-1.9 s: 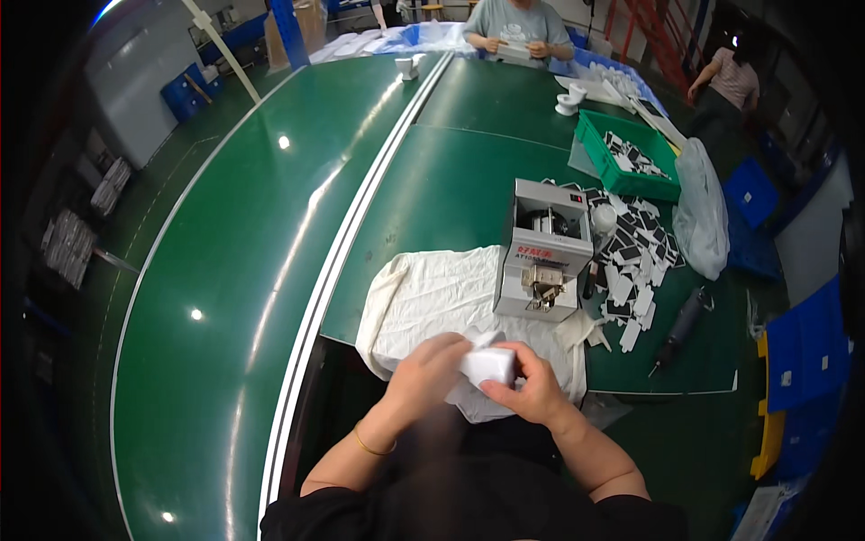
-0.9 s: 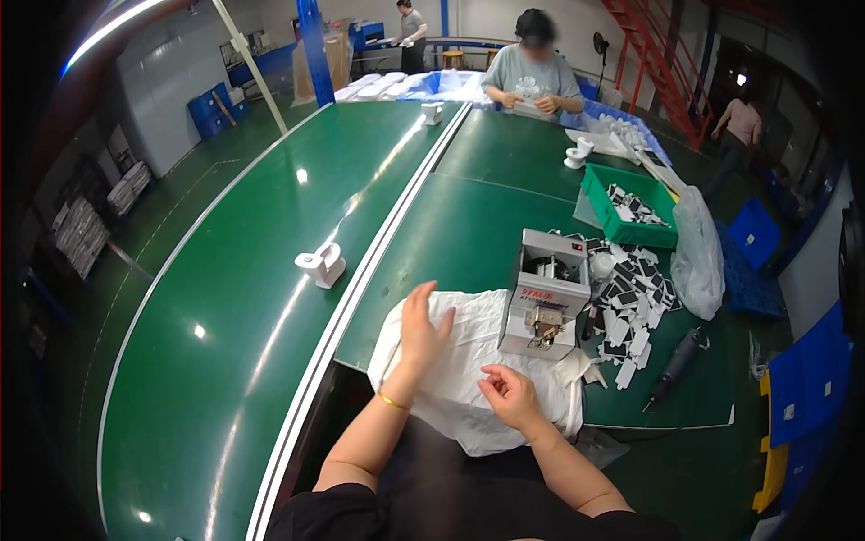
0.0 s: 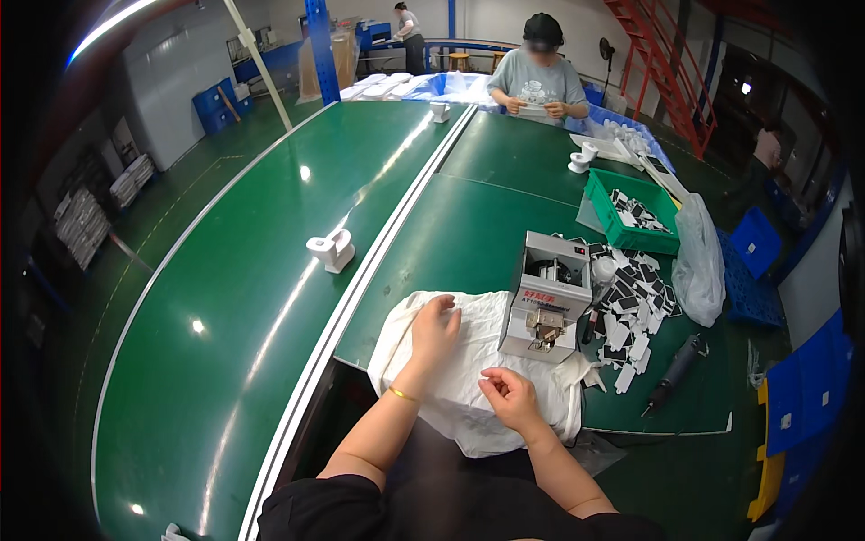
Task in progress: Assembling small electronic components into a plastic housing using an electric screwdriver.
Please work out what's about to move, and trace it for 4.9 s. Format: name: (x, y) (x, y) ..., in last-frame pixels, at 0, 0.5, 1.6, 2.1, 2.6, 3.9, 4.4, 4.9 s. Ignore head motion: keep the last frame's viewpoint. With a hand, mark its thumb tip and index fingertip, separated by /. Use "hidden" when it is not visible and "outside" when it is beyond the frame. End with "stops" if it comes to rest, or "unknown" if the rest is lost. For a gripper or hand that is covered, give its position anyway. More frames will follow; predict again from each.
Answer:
white plastic toy toilet: (173, 534) (173, 534) (174, 481) (520, 381) (527, 417) (520, 419) stops
white battery cover: hidden hidden hidden hidden (623, 375) (629, 371) (585, 382) (526, 402)
left hand: (457, 312)/(450, 301) (455, 312)/(449, 301) (163, 463)/(161, 465) (501, 398)/(483, 350) (518, 445)/(529, 362) (521, 440)/(514, 373) (523, 433)/(508, 367) (526, 433)/(511, 371)
right hand: (481, 384)/(483, 376) (480, 381)/(481, 374) (474, 384)/(477, 376) (526, 388)/(499, 386) (549, 402)/(522, 384) (621, 378)/(638, 380) (601, 385)/(609, 364) (531, 414)/(536, 397)

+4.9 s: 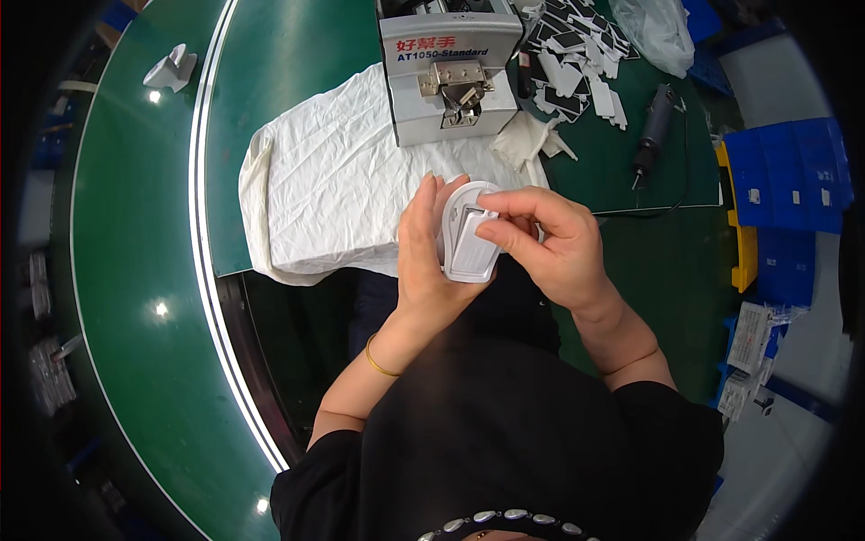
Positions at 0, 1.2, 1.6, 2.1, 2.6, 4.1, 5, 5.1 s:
white plastic toy toilet: (470, 231) (473, 233) (472, 231) (464, 211) (467, 216) stops
white battery cover: (474, 245) (479, 249) (479, 269) (469, 220) (469, 222) (461, 227) stops
dark gray electric screwdriver: (654, 130) (654, 130) (654, 130) (654, 130) (686, 123) (601, 103) (582, 111) (580, 93)
left hand: (490, 251)/(429, 178) (496, 276)/(431, 173) (474, 248)/(421, 167) (494, 255)/(422, 150) (486, 260)/(466, 180) (485, 260)/(484, 199) stops
right hand: (487, 233)/(486, 204) (489, 229)/(484, 188) (485, 241)/(490, 162) (627, 107)/(645, 90) (692, 110)/(675, 88) (505, 114)/(537, 27) (487, 130)/(509, 53) (481, 125)/(505, 49)

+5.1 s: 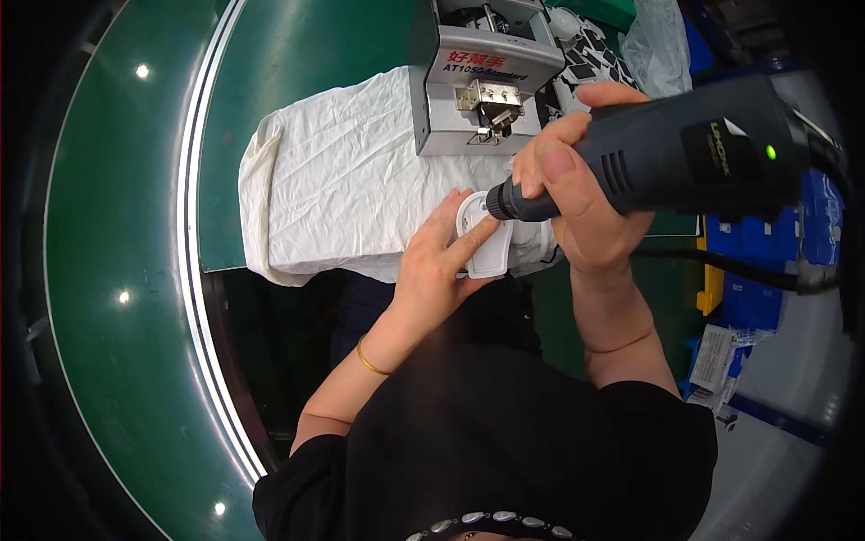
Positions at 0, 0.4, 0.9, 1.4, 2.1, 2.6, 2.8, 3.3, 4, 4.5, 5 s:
white plastic toy toilet: (482, 235) (471, 231) (471, 232) (473, 229) (427, 204) (53, 247) (76, 236) (77, 191) stops
white plastic toy toilet: hidden hidden hidden hidden hidden outside outside outside (256, 526) (172, 284) (426, 207)
white battery cover: hidden hidden hidden hidden hidden hidden hidden hidden hidden (592, 105) (563, 162)
dark gray electric screwdriver: (649, 154) (691, 168) (678, 140) (629, 152) (644, 160) stops
left hand: (483, 274)/(497, 218) (484, 272)/(492, 217) (480, 269)/(467, 191) (491, 274)/(427, 171) (379, 217)/(344, 169) (171, 150)/(147, 153) (171, 155)/(142, 165) (182, 486)/(178, 501) (167, 512)/(163, 504) (194, 305)/(128, 284) (441, 259)/(425, 178)
right hand: (542, 156)/(577, 91) (557, 150)/(587, 91) (654, 105)/(658, 92) (627, 130)/(632, 132) (419, 235)/(430, 189) (362, 208)/(362, 179) (363, 203)/(362, 187) (349, 218)/(347, 204) (508, 121)/(507, 121) (578, 107)/(595, 115) (590, 144)/(565, 127)

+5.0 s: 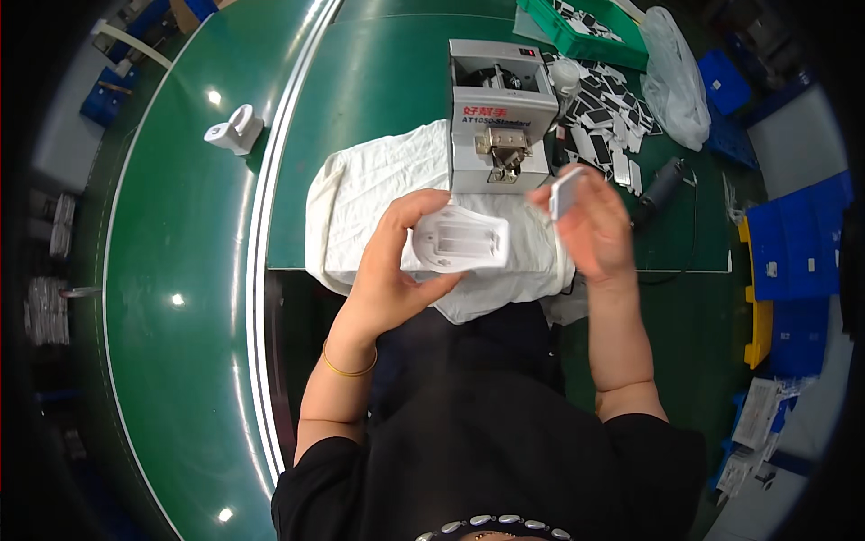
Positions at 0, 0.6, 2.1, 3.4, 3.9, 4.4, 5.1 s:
white plastic toy toilet: (461, 239) (496, 264) (496, 272) (498, 266) (501, 270) stops
white battery cover: (565, 193) (511, 221) (504, 291) (498, 271) stops
dark gray electric screwdriver: (660, 189) (660, 189) (660, 189) (610, 95) (559, 78) (610, 100) (620, 185)
left hand: (458, 271)/(442, 201) (522, 294)/(466, 195) (503, 281)/(485, 203) (502, 299)/(516, 249) stops
right hand: (586, 176)/(565, 163) (539, 215)/(537, 199) (504, 263)/(523, 197) (585, 62)/(606, 44) (527, 50)/(558, 6) (536, 98)/(552, 55) (530, 181)/(552, 119)

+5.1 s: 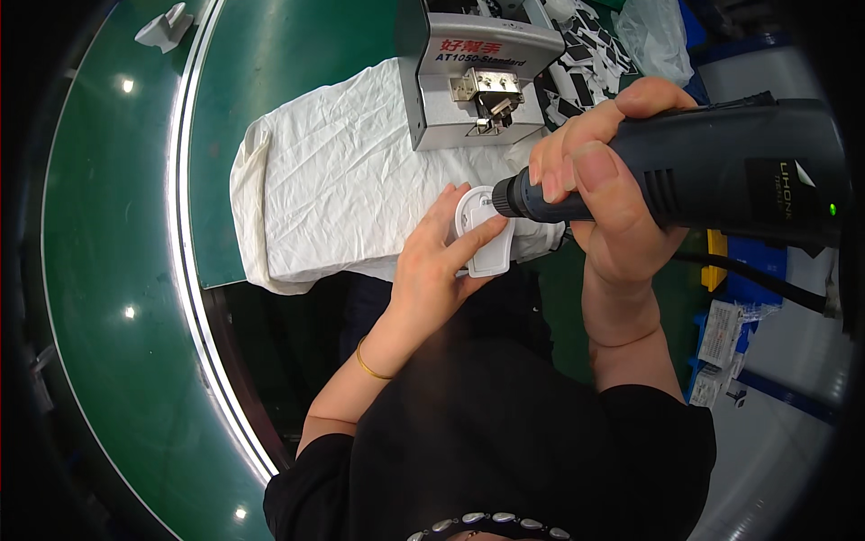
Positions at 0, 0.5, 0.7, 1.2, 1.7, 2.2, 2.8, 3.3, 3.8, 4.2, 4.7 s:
white plastic toy toilet: (484, 231) (484, 229) (484, 229) (486, 231) (495, 230) (468, 212) (127, 175) (131, 140) stops
dark gray electric screwdriver: (676, 169) (666, 163) (660, 144) (654, 135) (630, 132) (639, 136) stops
left hand: (481, 270)/(503, 219) (481, 271)/(503, 218) (482, 269)/(502, 216) (488, 268)/(472, 185) (491, 269)/(424, 164) (437, 218)/(392, 159) (152, 174)/(138, 187) (162, 184)/(143, 199) (178, 212)/(162, 207) (318, 101)/(305, 89) (309, 100)/(304, 103)
right hand: (570, 155)/(610, 74) (551, 155)/(584, 81) (545, 148)/(576, 80) (641, 110)/(651, 112) (627, 111)/(630, 108) (479, 262)/(483, 185) (439, 217)/(434, 173) (436, 195)/(433, 177) (429, 194)/(427, 179) (426, 207)/(428, 192) unknown

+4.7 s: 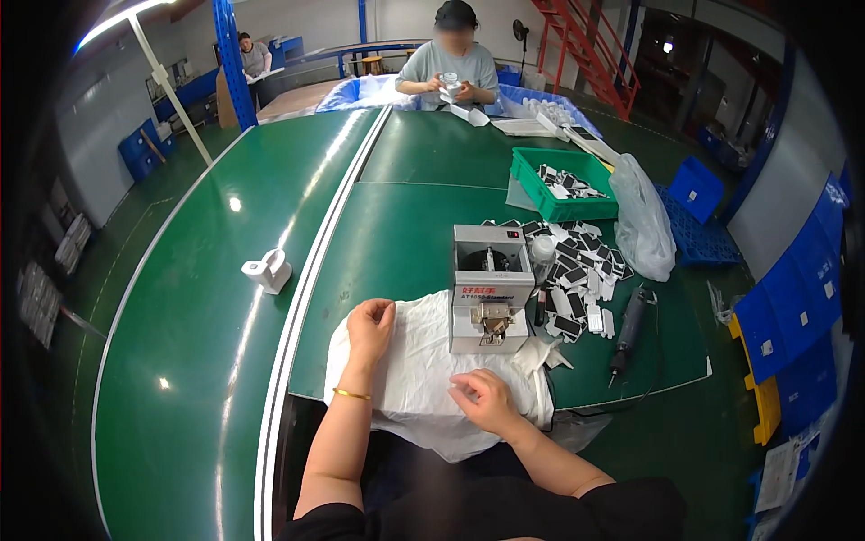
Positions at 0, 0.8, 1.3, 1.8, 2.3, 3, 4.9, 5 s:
white plastic toy toilet: hidden hidden hidden hidden hidden hidden (160, 496) (172, 470)
left hand: (391, 306)/(387, 307) (394, 306)/(390, 306) (397, 310)/(394, 311) (397, 310)/(394, 310) (399, 310)/(395, 311) (399, 308)/(394, 310) (156, 500)/(152, 496) (167, 482)/(161, 476)

